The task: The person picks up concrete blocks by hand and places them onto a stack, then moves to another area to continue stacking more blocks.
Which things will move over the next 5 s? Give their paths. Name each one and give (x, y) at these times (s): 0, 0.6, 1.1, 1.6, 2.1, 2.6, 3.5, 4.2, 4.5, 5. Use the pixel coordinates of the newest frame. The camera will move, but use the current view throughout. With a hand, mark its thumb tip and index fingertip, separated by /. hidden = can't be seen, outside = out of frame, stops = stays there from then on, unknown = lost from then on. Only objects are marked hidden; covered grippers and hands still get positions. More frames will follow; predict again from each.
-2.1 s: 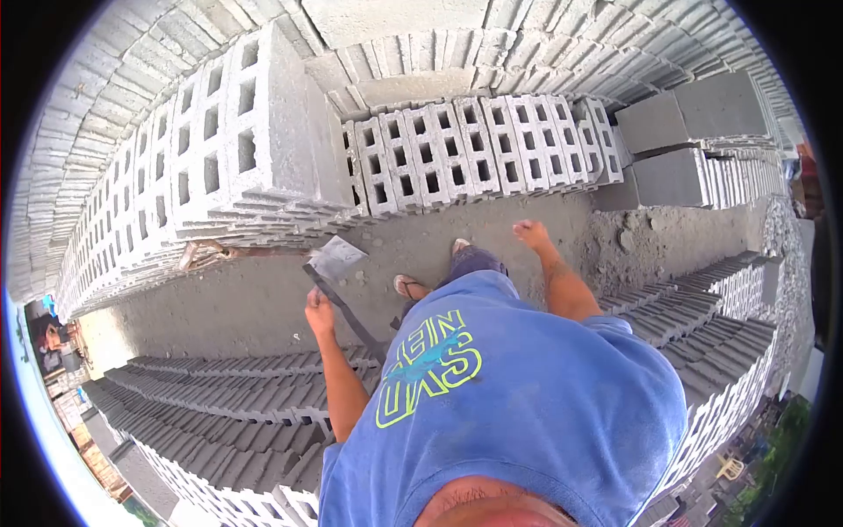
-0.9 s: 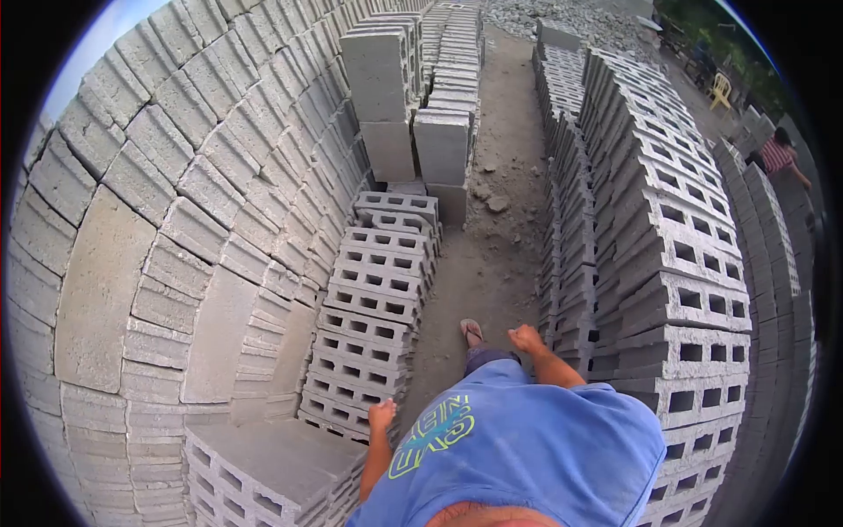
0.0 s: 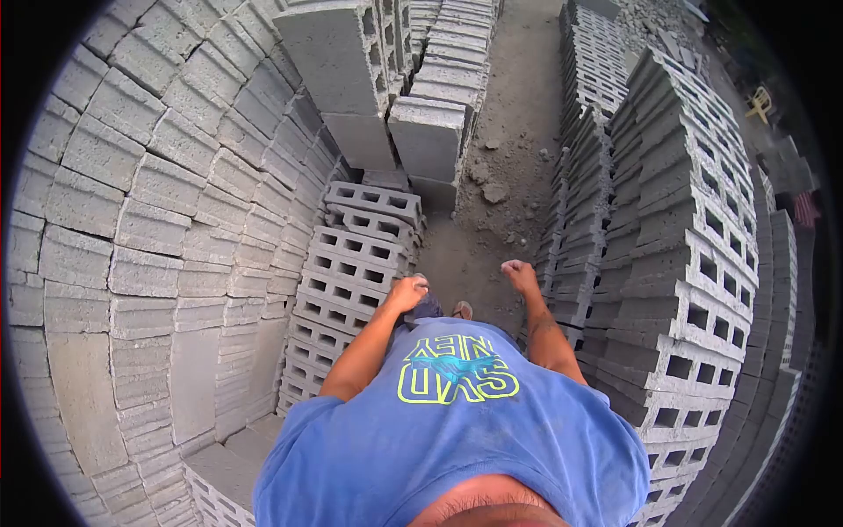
gray hollow concrete block: (336, 55) (336, 55) (336, 55) (336, 55) (336, 55) (336, 55) (335, 46) (343, 74) (312, 114) (327, 300)
left hand: (425, 290)/(423, 283) (363, 214)/(363, 215) (394, 242)/(394, 244) (407, 236)/(407, 240) (396, 298)/(395, 301) (391, 312)/(392, 317) outside/(279, 14) (309, 22)/(291, 35) (272, 108)/(247, 117) (280, 327)/(265, 327)
right hand: (503, 267)/(506, 268) (515, 257)/(516, 259) (436, 82)/(436, 69) (422, 101)/(419, 88) (464, 145)/(465, 138) (422, 128)/(426, 126) (389, 62)/(382, 78) unknown

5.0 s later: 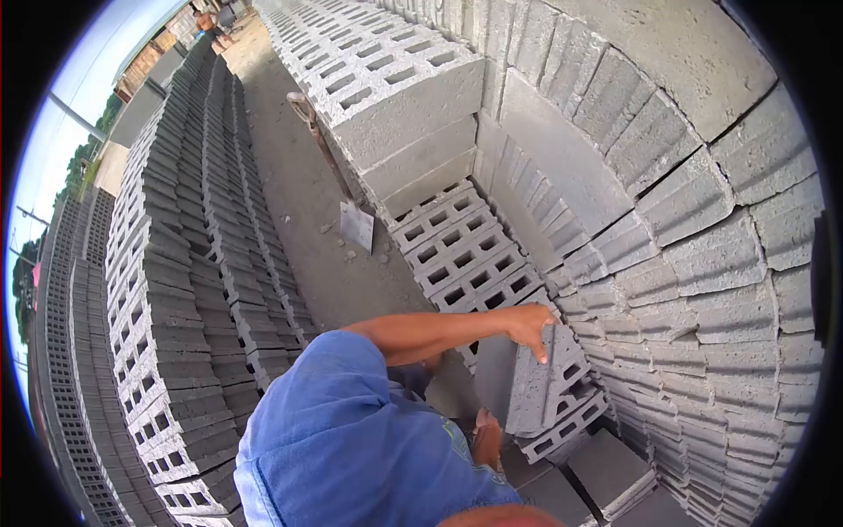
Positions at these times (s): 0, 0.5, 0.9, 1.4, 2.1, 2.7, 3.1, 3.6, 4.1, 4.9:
gray hollow concrete block: (524, 375) (464, 329) (454, 325) (454, 314) (429, 200) (432, 209) (435, 203) (438, 195) (438, 192) hidden
left hand: (541, 363)/(555, 326) (461, 345)/(497, 335) (439, 326)/(462, 328) (417, 318)/(438, 319) (376, 227)/(402, 225) (396, 215)/(392, 225) (403, 220)/(395, 232) (394, 214)/(386, 224) (403, 211)/(387, 225) (398, 244)/(393, 243)
right hand: (486, 410)/(483, 404) (495, 388)/(496, 387) (492, 311)/(511, 307) (478, 310)/(495, 303) (439, 194)/(450, 193) (447, 189)/(456, 184) (449, 185)/(457, 181) (448, 207)/(458, 204) (463, 231)/(470, 230) (440, 204)/(453, 202)

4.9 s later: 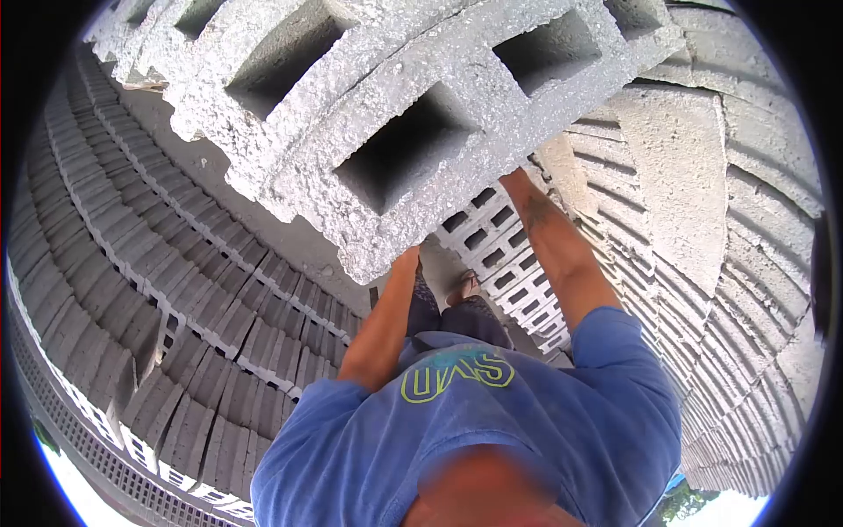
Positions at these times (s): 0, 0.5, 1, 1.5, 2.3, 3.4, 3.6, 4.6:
gray hollow concrete block: (573, 393) (573, 393) (573, 393) (573, 393) (573, 393) (551, 408) (556, 405) (494, 253)
left hand: (411, 218)/(401, 211) (411, 190)/(408, 194) (411, 187)/(404, 196) (364, 248)/(349, 245) (573, 378)/(573, 368) (580, 413)/(582, 395) (582, 414)/(579, 396) (461, 321)/(495, 294)
right hand: (469, 160)/(482, 148) (470, 132)/(480, 121) (471, 136)/(483, 123) (526, 324)/(528, 319) (562, 422)/(556, 416) (559, 433)/(558, 423) (558, 429)/(555, 420) (535, 275)/(547, 259)

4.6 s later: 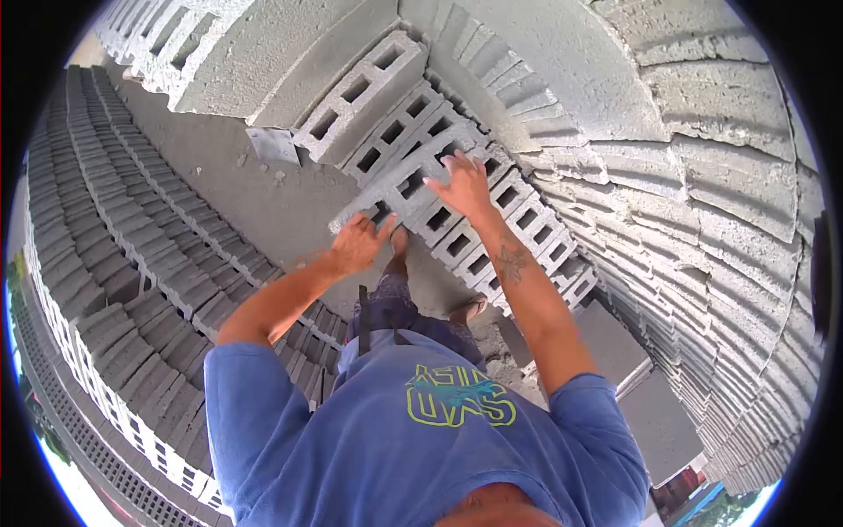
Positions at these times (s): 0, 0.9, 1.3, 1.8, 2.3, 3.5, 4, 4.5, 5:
gray hollow concrete block: (406, 187) (396, 121) (392, 118) stops
left hand: (368, 254)/(394, 215) (360, 177)/(373, 147) (358, 168)/(372, 137) (384, 246)/(388, 218) (461, 196)/(449, 191) (132, 177)/(137, 121) (390, 351)/(391, 334) (480, 311)/(483, 295) (561, 364)/(562, 350)
right hand: (432, 184)/(447, 169) (403, 109)/(413, 99) (399, 104)/(412, 93) (492, 320)/(499, 314) (544, 389)/(542, 387) (541, 322)/(542, 317) (529, 340)/(530, 336) (567, 385)/(565, 381) (536, 427)/(528, 421)

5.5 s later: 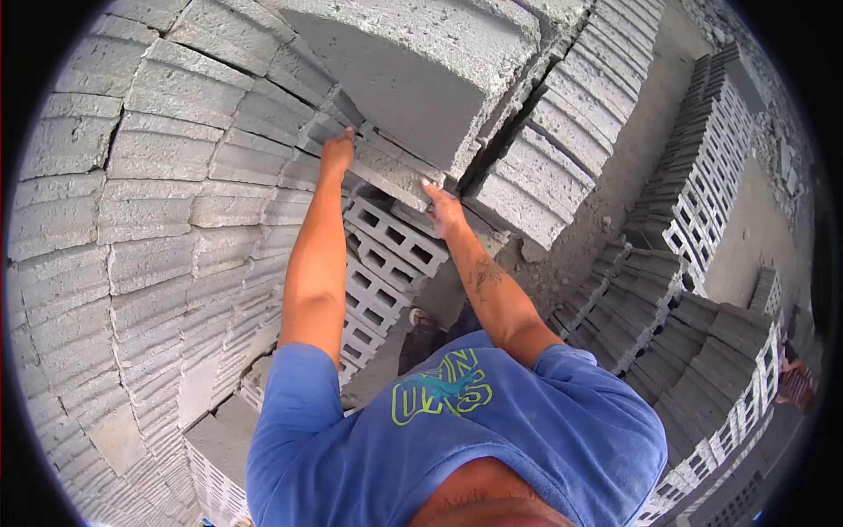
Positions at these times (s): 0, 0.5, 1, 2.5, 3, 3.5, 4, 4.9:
gray hollow concrete block: (390, 175) (420, 217) (379, 294) (290, 383) stops
gray hollow concrete block: (402, 72) (402, 72) (402, 72) (402, 72) (402, 72) (402, 72) (404, 67) (322, 348)
left hand: (349, 126)/(350, 137) (406, 198)/(393, 196) (359, 341)/(351, 309) (310, 415)/(291, 409) (313, 389)/(300, 385) (223, 102)/(263, 84) outside (275, 385)/(258, 363)
right hand: (426, 184)/(426, 190) (437, 249)/(440, 241) (370, 271)/(371, 251) (274, 387)/(268, 380) (292, 376)/(291, 367) (544, 136)/(515, 141) (489, 122)/(466, 122) (370, 343)/(369, 321)

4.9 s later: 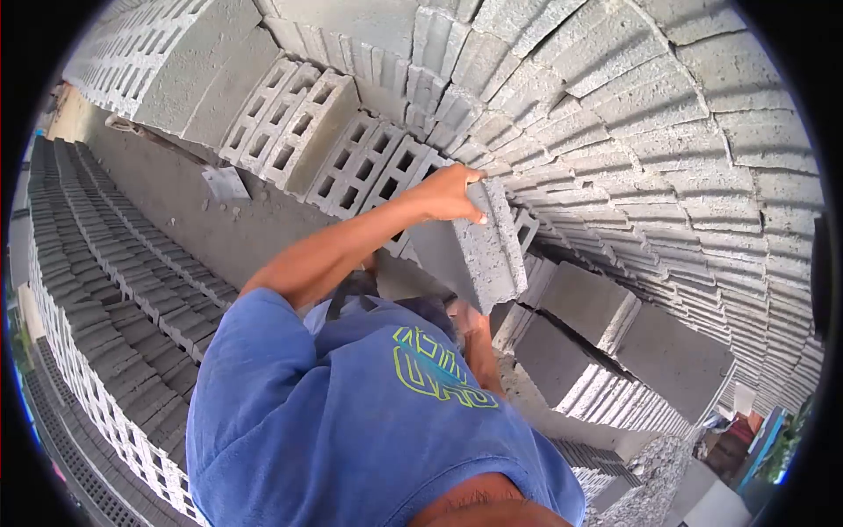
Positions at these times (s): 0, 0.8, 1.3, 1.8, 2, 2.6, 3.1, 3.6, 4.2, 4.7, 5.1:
gray hollow concrete block: (472, 248) (349, 188) (342, 187) (336, 143) (332, 141) (339, 137) stops
gray hollow concrete block: (674, 360) (674, 360) (674, 360) (674, 360) (674, 360) (674, 360) (674, 360) (679, 340) (604, 313) (429, 253) (382, 205)
left hand: (481, 224)/(486, 180) (318, 252)/(345, 235) (302, 237)/(320, 222) (300, 190)/(315, 170) (301, 191)/(315, 171) (429, 242)/(437, 227) (739, 378)/(741, 361) (719, 387)/(732, 349) (666, 359)/(683, 315) (438, 267)/(478, 234) (338, 260)/(375, 246)
right hand: (462, 288)/(472, 277) (350, 175)/(361, 155) (349, 173)/(362, 162) (338, 130)/(347, 118) (334, 129)/(342, 116) (560, 323)/(556, 325) (658, 404)/(647, 386) (670, 397)/(665, 378) (578, 376)/(580, 362) (429, 311)/(427, 299) (387, 193)/(400, 176)

